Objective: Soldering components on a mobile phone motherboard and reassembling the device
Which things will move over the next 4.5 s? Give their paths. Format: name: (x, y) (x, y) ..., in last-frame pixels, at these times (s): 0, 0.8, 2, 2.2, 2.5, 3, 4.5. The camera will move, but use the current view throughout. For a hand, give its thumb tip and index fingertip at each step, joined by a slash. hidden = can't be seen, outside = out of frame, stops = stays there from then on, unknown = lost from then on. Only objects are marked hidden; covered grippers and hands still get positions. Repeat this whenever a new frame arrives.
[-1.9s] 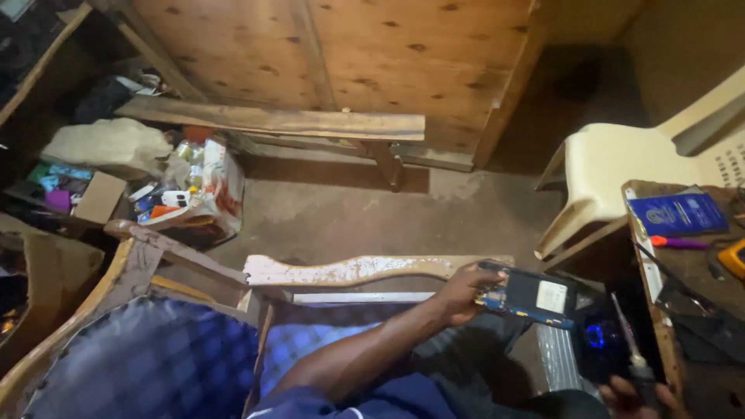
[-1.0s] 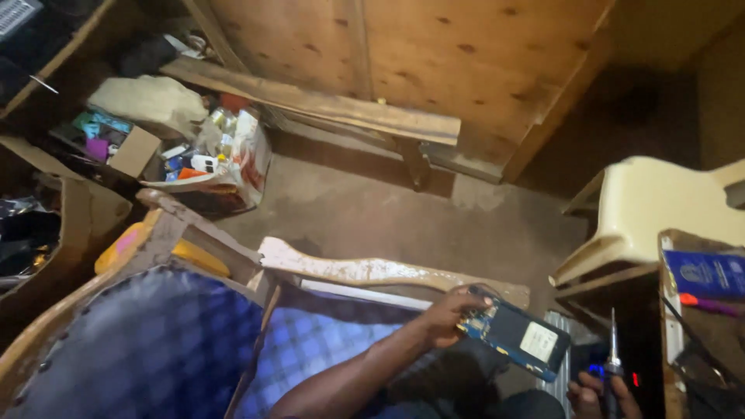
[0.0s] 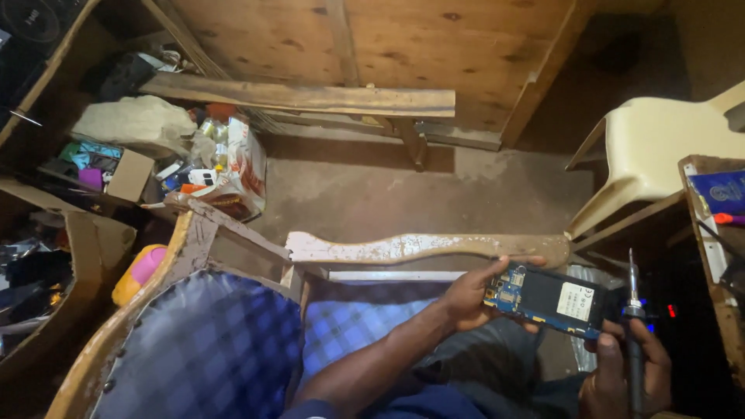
opened smartphone with blue motherboard: (547, 299) (549, 286) (556, 292) (558, 288) (562, 279) (556, 273) (555, 275)
soldering iron with black handle: (634, 319) (650, 338) (631, 347) (634, 352) (635, 356) (642, 358) (613, 353)
left hand: (509, 257)/(545, 264) (506, 232)/(551, 254) (519, 243)/(556, 263) (516, 233)/(563, 257) (516, 224)/(564, 250) (508, 218)/(558, 243) (505, 223)/(545, 248)
right hand: (607, 335)/(637, 325) (633, 356)/(665, 351) (616, 368)/(634, 352) (617, 374)/(640, 359) (636, 378)/(660, 365) (637, 381)/(662, 371) (613, 376)/(629, 356)

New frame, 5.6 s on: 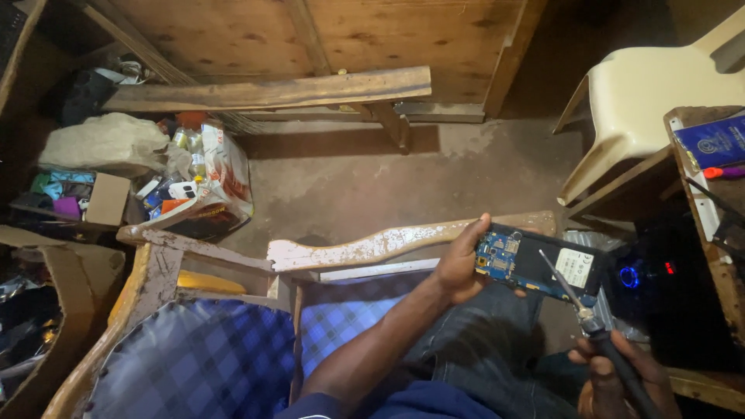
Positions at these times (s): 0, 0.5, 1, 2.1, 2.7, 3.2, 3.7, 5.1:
opened smartphone with blue motherboard: (539, 264) (544, 269) (541, 255) (552, 217) (531, 264) (512, 281) (509, 277) (517, 273)
soldering iron with black handle: (596, 331) (613, 344) (631, 344) (618, 329) (608, 361) (585, 360) (581, 357) (578, 347)
left hand: (490, 214)/(538, 236) (499, 219)/(545, 242) (502, 202)/(533, 227) (509, 173)/(552, 191) (491, 210)/(529, 238) (472, 228)/(512, 254) (471, 224)/(501, 249) (473, 221)/(490, 244)
right hand: (598, 362)/(611, 328) (619, 373)/(638, 344) (657, 357)/(611, 358) (635, 324)/(601, 331) (614, 395)/(626, 370) (607, 390)/(590, 374) (607, 365)/(566, 368) (599, 356)/(562, 359)

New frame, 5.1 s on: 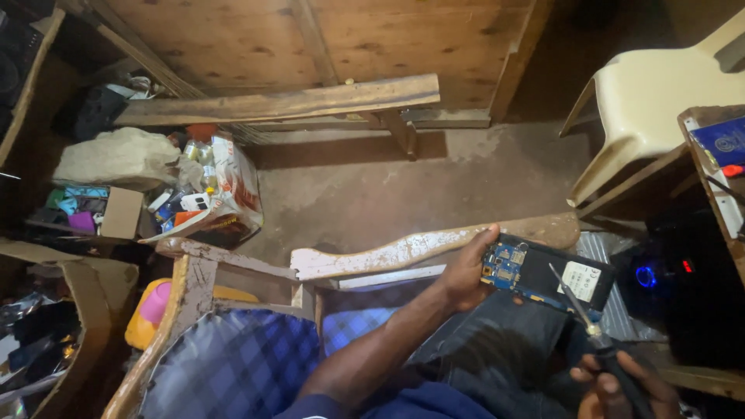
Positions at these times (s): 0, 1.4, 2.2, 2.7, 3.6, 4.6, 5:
opened smartphone with blue motherboard: (546, 276) (557, 286) (555, 292) (556, 295) stops
soldering iron with black handle: (603, 348) (616, 412) (603, 414) stops
left hand: (499, 226)/(517, 247) (497, 234)/(549, 256) (503, 240)/(552, 264) (506, 243)/(554, 266) (512, 245)/(560, 268) stops
right hand: (625, 357)/(588, 360) outside outside outside outside stops

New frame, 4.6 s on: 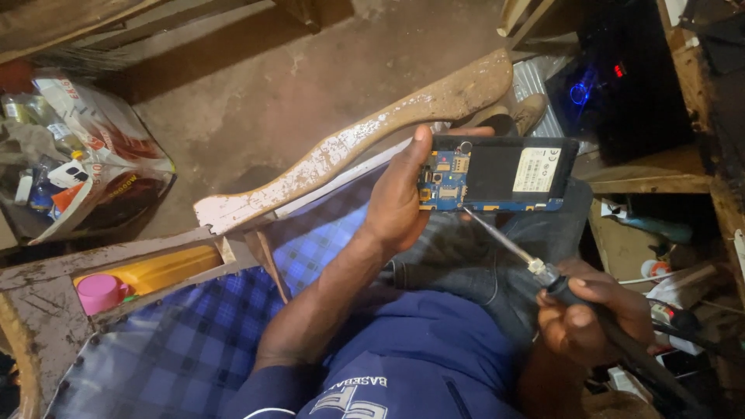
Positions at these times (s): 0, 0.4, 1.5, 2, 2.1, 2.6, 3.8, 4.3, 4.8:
opened smartphone with blue motherboard: (498, 173) (498, 172) (502, 170) (502, 170) (501, 169) (495, 172) (482, 158) (482, 148) (482, 145)
soldering iron with black handle: (554, 282) (555, 283) (556, 278) (556, 281) (554, 280) (550, 278) hidden (567, 233) (596, 197)
left hand: (427, 127)/(491, 138) (429, 127)/(493, 136) (436, 123)/(498, 134) (434, 123)/(498, 133) (434, 121)/(496, 133) (426, 128)/(486, 137) (421, 109)/(459, 124) (416, 101)/(452, 122) (411, 103)/(461, 114)
right hand: (581, 309)/(584, 288) (581, 310)/(586, 290) (581, 303)/(582, 284) (577, 305)/(583, 284) (573, 307)/(578, 280) (567, 304)/(570, 277) unknown

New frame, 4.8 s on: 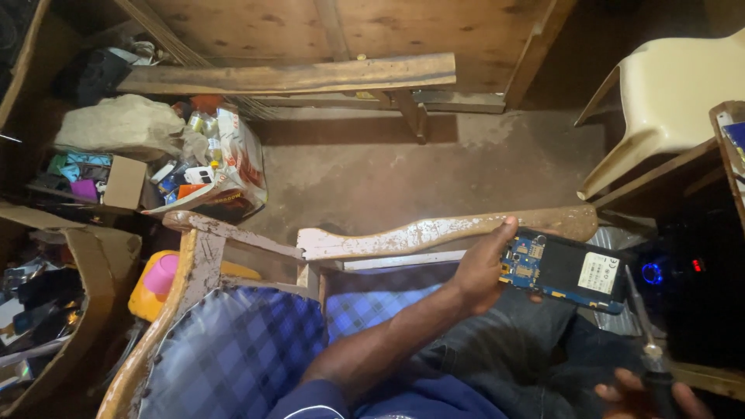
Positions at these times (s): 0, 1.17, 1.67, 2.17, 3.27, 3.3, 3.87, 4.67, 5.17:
opened smartphone with blue motherboard: (565, 269) (557, 270) (558, 263) (559, 262) (575, 255) (575, 255) (575, 256) (576, 260) (579, 263)
soldering iron with black handle: (658, 371) (660, 305) (675, 317) (658, 381) (618, 378) (618, 379) (614, 376) (614, 382) (615, 384)
left hand: (515, 218)/(552, 240) (517, 237)/(533, 256) (521, 236)/(533, 246) (511, 233)/(521, 239) (531, 222)/(544, 250) (531, 222)/(546, 246) (533, 224)/(548, 251) (532, 227)/(548, 251) (537, 231)/(554, 251)
right hand: (679, 383)/(622, 373) (609, 321)/(665, 312) (639, 334)/(690, 326) (670, 418)/(690, 393) (631, 405)/(650, 395) (630, 405)/(650, 395) (629, 401)/(646, 395) (630, 408)/(645, 397) (629, 408)/(644, 401)

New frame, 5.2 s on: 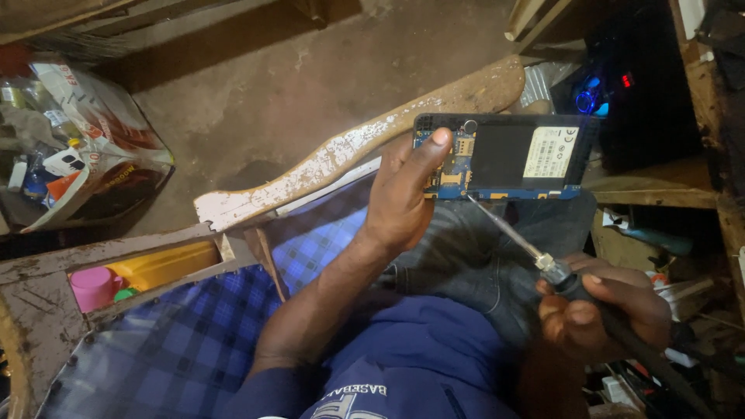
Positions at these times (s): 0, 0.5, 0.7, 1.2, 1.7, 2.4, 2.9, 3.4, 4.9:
opened smartphone with blue motherboard: (505, 157) (502, 157) (503, 158) (507, 158) (509, 159) (508, 159) (509, 159) (512, 161) (528, 178)
soldering iron with black handle: (562, 278) (562, 278) (561, 278) (566, 280) (567, 281) (568, 284) (569, 283) (570, 284) (669, 305)
left hand: (447, 131)/(474, 148) (444, 132)/(474, 146) (444, 133)/(471, 148) (449, 133)/(477, 150) (452, 133)/(482, 149) (452, 135)/(478, 153) (453, 134)/(473, 154) (455, 136)/(466, 170) (433, 136)/(490, 174)
right hand: (579, 302)/(593, 286) (577, 305)/(592, 284) (579, 305)/(593, 286) (583, 304)/(596, 288) (587, 308)/(598, 290) (586, 307)/(598, 292) (589, 309)/(597, 292) (585, 307)/(599, 291) (728, 347)/(709, 308)

